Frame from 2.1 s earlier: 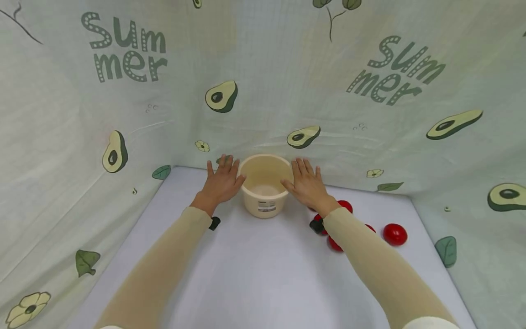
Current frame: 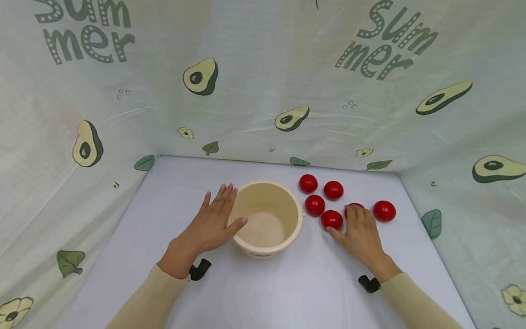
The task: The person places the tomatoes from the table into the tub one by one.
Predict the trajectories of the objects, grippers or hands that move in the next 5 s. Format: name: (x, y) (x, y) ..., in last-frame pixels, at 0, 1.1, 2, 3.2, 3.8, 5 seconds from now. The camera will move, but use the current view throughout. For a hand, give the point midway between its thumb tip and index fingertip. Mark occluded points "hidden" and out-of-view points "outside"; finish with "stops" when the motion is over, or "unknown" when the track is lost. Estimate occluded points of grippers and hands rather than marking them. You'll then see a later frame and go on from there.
red tomato: (331, 220) (321, 195) (252, 218) (249, 221) stops
red tomato: (315, 205) (315, 205) (315, 205) hidden (313, 204) (313, 185)
right hand: (342, 222) (325, 197) (254, 219) (294, 183) (318, 205) (321, 185)

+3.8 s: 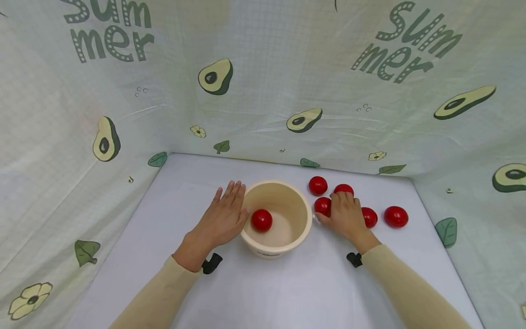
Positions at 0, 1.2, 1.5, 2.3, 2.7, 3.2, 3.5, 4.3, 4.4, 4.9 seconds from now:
red tomato: (324, 207) (326, 187) (299, 182) (270, 206) (270, 207) (268, 207) (268, 242) stops
right hand: (328, 208) (333, 188) (306, 182) (274, 208) (275, 209) (274, 209) (274, 208) (309, 176) (319, 172) (323, 187)

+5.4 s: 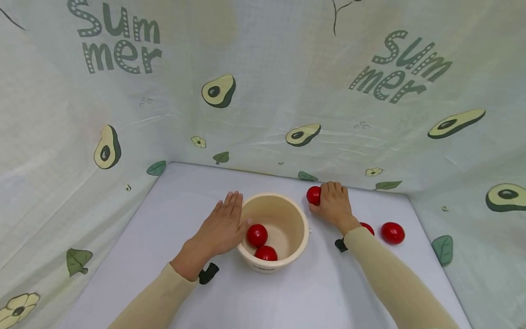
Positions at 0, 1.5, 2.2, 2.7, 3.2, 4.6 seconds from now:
red tomato: (315, 196) (276, 206) (277, 237) stops
right hand: (320, 198) (280, 207) (275, 216) (278, 214) (332, 192) (341, 207)

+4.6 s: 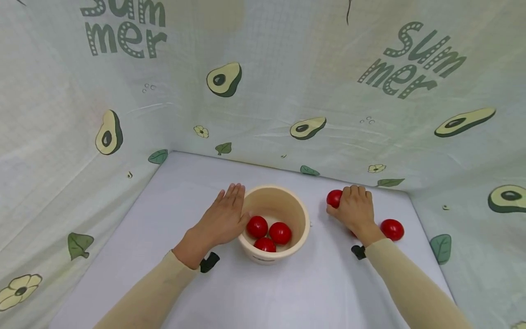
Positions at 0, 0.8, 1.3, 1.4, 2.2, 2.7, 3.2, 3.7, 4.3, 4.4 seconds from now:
red tomato: (335, 198) (287, 195) (279, 205) (278, 209) (273, 215) stops
red tomato: (363, 227) (363, 227) (363, 227) (363, 227) (363, 227) (363, 227) (361, 227) (360, 224) (346, 209) (345, 207)
right hand: (343, 203) (292, 197) (283, 206) (282, 206) (311, 193) (364, 213) (370, 231) (368, 229) (353, 212) (352, 209)

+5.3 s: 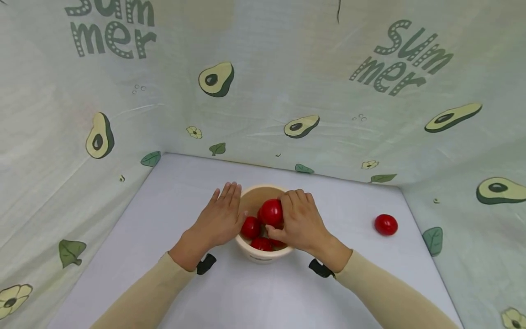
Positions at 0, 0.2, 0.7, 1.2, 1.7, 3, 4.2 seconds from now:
red tomato: (272, 213) (272, 213) (268, 233) stops
red tomato: (385, 225) (385, 225) (385, 225) (385, 225) (388, 221) (343, 194) (271, 210)
right hand: (277, 214) (275, 215) (276, 213) (323, 200) (392, 217) (348, 198) (272, 210)

